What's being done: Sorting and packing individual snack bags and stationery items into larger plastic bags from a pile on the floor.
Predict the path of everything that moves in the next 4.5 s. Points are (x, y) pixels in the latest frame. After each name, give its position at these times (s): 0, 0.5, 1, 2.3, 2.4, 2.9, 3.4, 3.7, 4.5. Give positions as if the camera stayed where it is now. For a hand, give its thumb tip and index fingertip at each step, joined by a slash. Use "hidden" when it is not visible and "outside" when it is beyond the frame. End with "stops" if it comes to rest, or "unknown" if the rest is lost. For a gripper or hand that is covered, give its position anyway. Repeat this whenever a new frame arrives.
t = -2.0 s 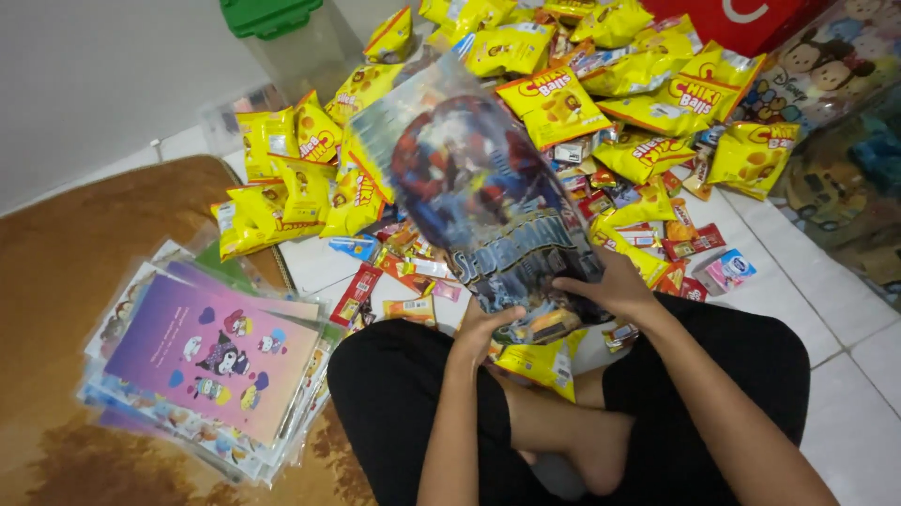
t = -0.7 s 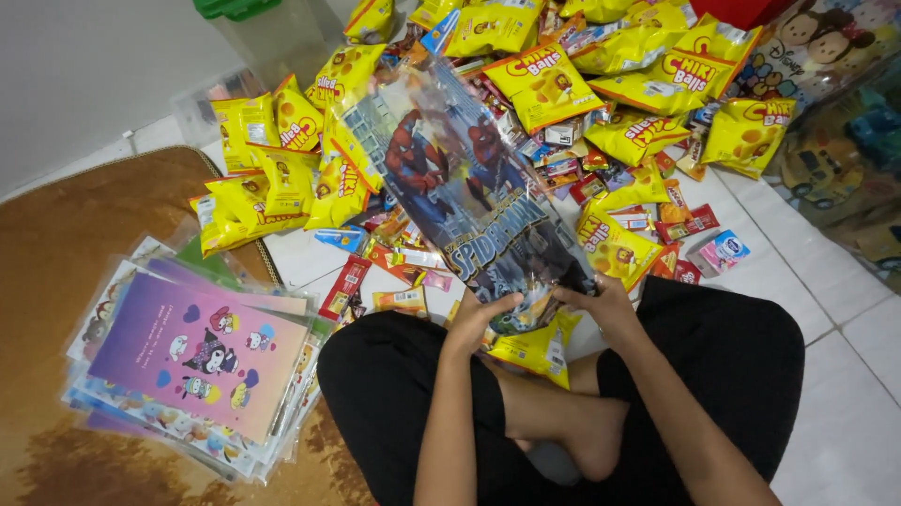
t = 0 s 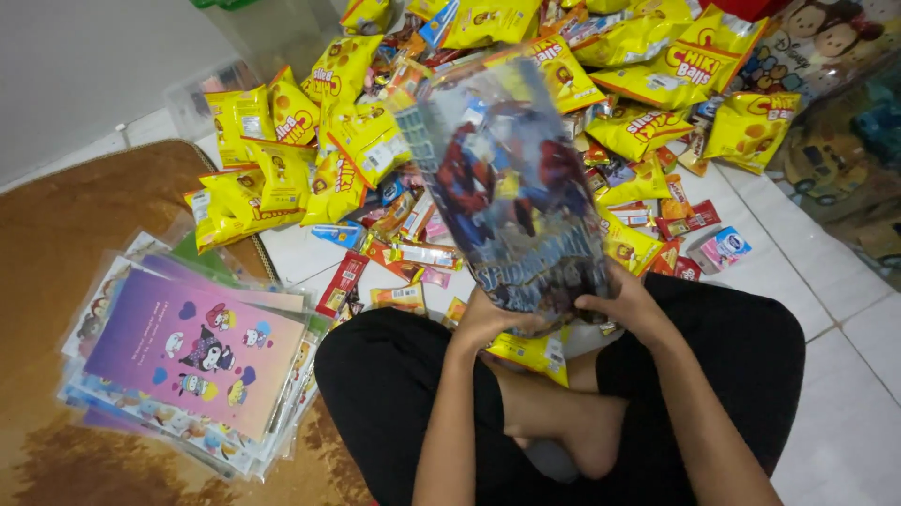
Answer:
Spider-Man plastic bag: (514, 194) (529, 185) (520, 201) (526, 165) (573, 165) (586, 208) (571, 187) (534, 180) (553, 210)
left hand: (547, 315)/(512, 255) (524, 291)/(491, 266) (525, 279)/(487, 262) (531, 293)/(499, 267) (532, 305)/(494, 264) (513, 289)/(501, 264) (515, 273)/(495, 247) (501, 282)/(474, 253) (534, 304)/(497, 250)
right hand: (565, 299)/(574, 261) (565, 270)/(573, 247) (555, 289)/(559, 265) (564, 280)/(568, 253) (570, 291)/(573, 267) (569, 254)/(581, 256) (557, 257)/(579, 258) (559, 239)/(569, 232) (540, 252)/(579, 278)

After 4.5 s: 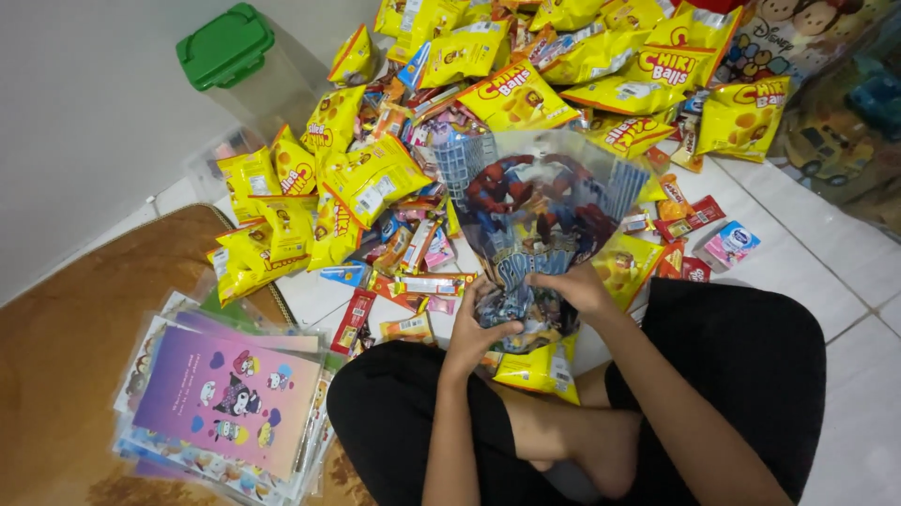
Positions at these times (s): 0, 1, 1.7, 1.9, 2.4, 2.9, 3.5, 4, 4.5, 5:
Spider-Man plastic bag: (532, 232) (517, 235) (550, 260) (599, 273) (620, 295) (610, 288) (595, 292) (592, 304) (607, 300) (577, 310)
yellow Chiki Balls snack bag: (625, 267) (625, 267) (625, 267) (625, 267) (625, 267) (625, 267) (625, 267) (625, 267) (625, 267) (588, 250)
left hand: (523, 328)/(485, 277) (500, 312)/(475, 280) (472, 277)/(471, 286) (484, 264)/(481, 265) (510, 274)/(519, 255) (518, 224)/(516, 210) (521, 242)/(503, 216) (539, 297)/(539, 280) (530, 309)/(547, 282) (507, 316)/(542, 242)
right hand: (525, 275)/(568, 296) (539, 258)/(560, 221) (577, 251)/(574, 228) (587, 241)/(584, 219) (633, 224)/(632, 202) (692, 190)/(699, 163) (660, 242)/(667, 203) (627, 259)/(631, 214) (679, 179)/(658, 160) (597, 254)/(632, 238)

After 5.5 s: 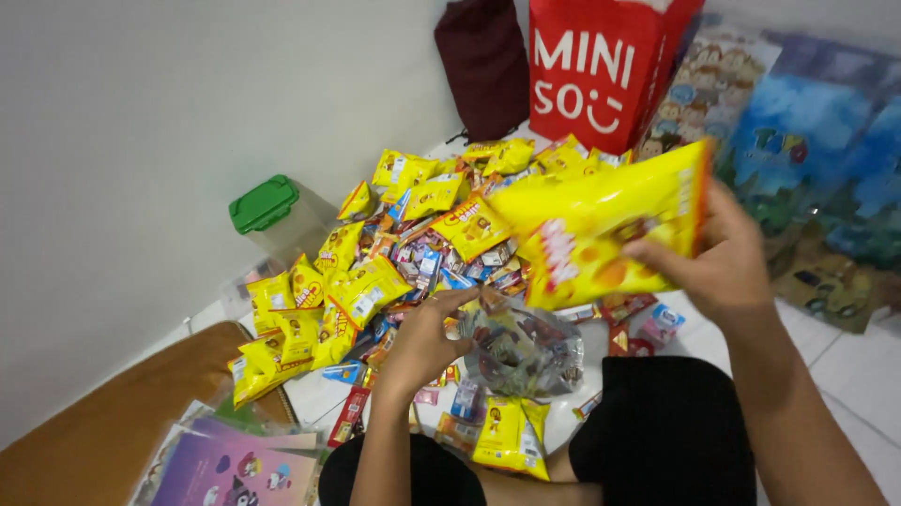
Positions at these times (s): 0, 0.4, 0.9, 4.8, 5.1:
Spider-Man plastic bag: (524, 351) (531, 359) (525, 343) hidden (731, 266)
yellow Chiki Balls snack bag: (608, 229) (520, 305) (505, 360) hidden hidden
pink and purple Sanrio plastic bag: (232, 475) (232, 475) (232, 475) (479, 407) (549, 437)
left hand: (468, 346)/(480, 291) (456, 345)/(473, 295) (453, 335)/(466, 288) (539, 455)/(548, 440) unknown
right hand: (621, 255)/(652, 187) (535, 325)/(514, 265) (586, 293)/(555, 258) (603, 351)/(580, 344) (560, 420)/(540, 373)

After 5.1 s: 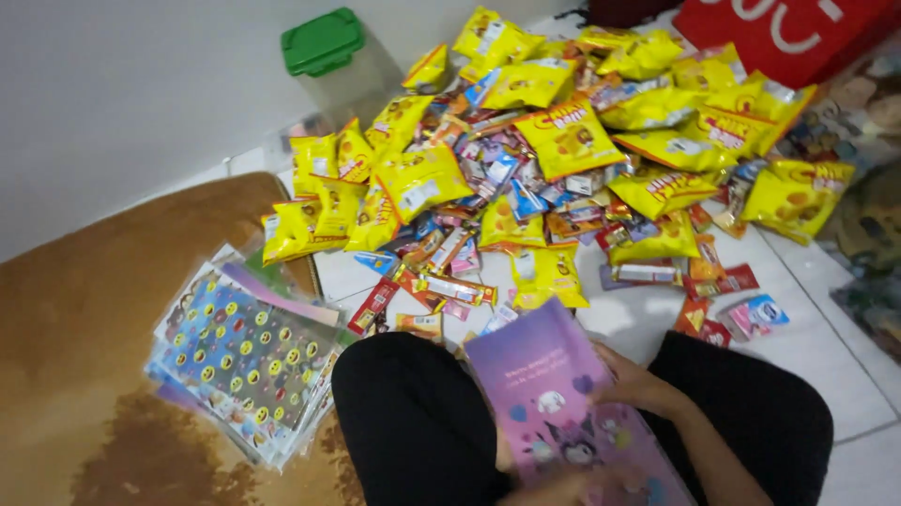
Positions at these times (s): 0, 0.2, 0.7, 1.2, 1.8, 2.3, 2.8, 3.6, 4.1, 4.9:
pink and purple Sanrio plastic bag: (570, 415) (583, 420) (584, 424) (572, 422) (560, 388) (558, 392) (559, 391) (560, 392) (573, 383) (560, 377)
small pink and blue milk carton: (756, 316) (756, 316) (756, 316) (756, 316) (756, 316) (756, 316) (756, 316) (756, 316) (756, 316) (700, 300)
right hand: (586, 397)/(577, 337) (588, 374)/(578, 346) (592, 366)/(589, 337) (579, 349)/(590, 351) (576, 325)/(584, 324) (567, 334)/(577, 321) (575, 334)/(580, 322) (579, 338)/(581, 326) (640, 334)/(649, 299) (687, 321)/(716, 287)

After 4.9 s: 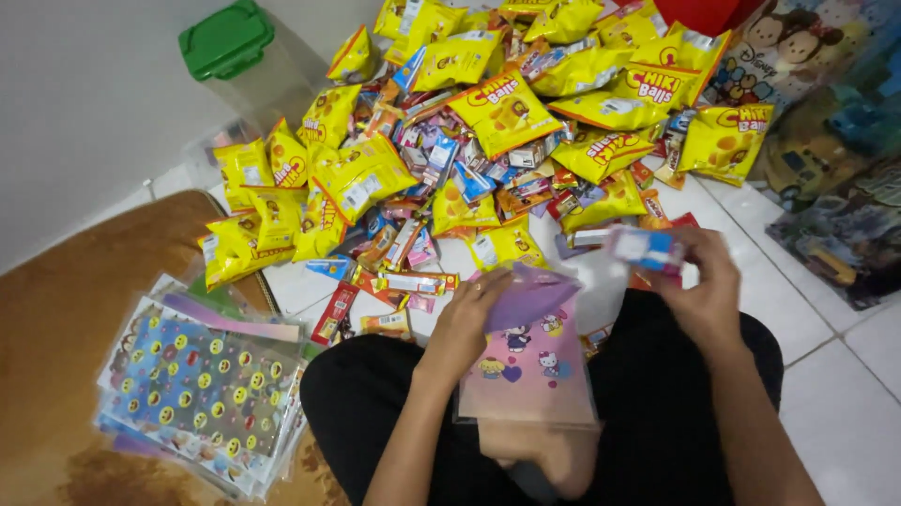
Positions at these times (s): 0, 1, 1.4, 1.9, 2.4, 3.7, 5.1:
pink and purple Sanrio plastic bag: (527, 349) (570, 334) (553, 329) (549, 338) (544, 350) (538, 325) (528, 327)
small pink and blue milk carton: (648, 250) (644, 268) (612, 276) hidden hidden (555, 286) (555, 286)
yellow Chiki Balls snack bag: (507, 247) (507, 247) (507, 247) (507, 247) (505, 258) (467, 281) (455, 281)
long orange and white wafer bar: (415, 282) (415, 282) (415, 282) (415, 282) (415, 282) (415, 282) (363, 280)
small pink and blue milk carton: hidden (453, 313) (417, 317) stops
left hand: (463, 329)/(512, 277) (487, 347)/(503, 309) (467, 301)/(472, 291) (506, 346)/(484, 324) (490, 278)/(465, 261) (459, 293)/(424, 277) (386, 288)/(381, 275)
right hand: (638, 273)/(661, 235) (652, 283)/(645, 247) (626, 286)/(614, 258) (582, 265)/(574, 252) (570, 279)/(568, 255) (564, 304)/(558, 289) (611, 273)/(601, 258)

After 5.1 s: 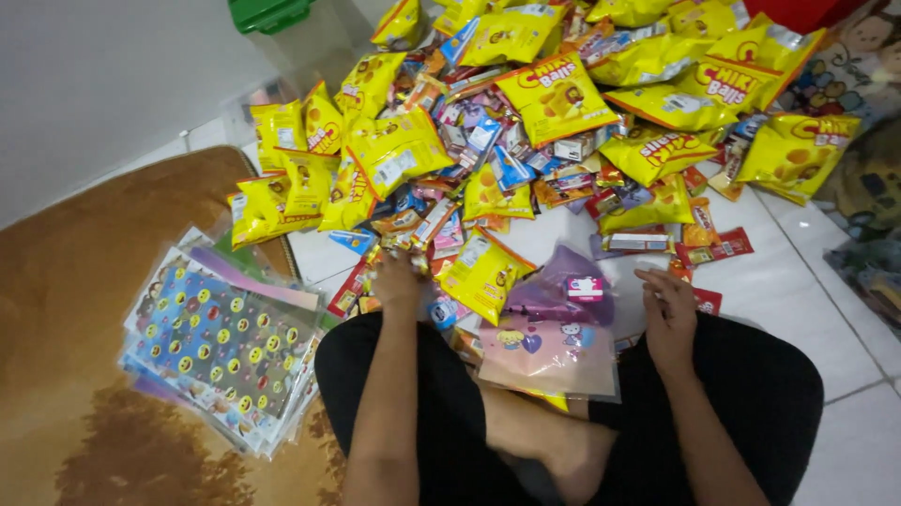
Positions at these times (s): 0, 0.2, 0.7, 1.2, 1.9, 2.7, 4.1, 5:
pink and purple Sanrio plastic bag: (552, 330) (552, 330) (560, 339) (562, 346) (555, 343) (560, 345) (553, 345) (553, 345)
long orange and white wafer bar: (387, 260) (412, 265) (560, 286) hidden hidden hidden hidden hidden
red snack packet: (715, 247) (715, 247) (715, 247) (728, 254) (614, 304) hidden hidden hidden
small orange and cream snack packet: (387, 307) (387, 307) (387, 307) (387, 307) (387, 307) (387, 307) (503, 270) (560, 289)
left hand: (410, 270)/(406, 257) (411, 249)/(394, 236) (550, 287)/(553, 290) (544, 325)/(536, 306) (536, 324)/(530, 298) (537, 323)/(534, 295) (502, 269)/(479, 258) (550, 252)/(547, 247)
right hand: (650, 288)/(641, 270) (638, 293)/(629, 275) (682, 304)/(701, 282) (678, 271)/(710, 248) (679, 295)/(681, 295) (605, 307)/(590, 295) (632, 313)/(638, 289) (641, 308)/(654, 287)

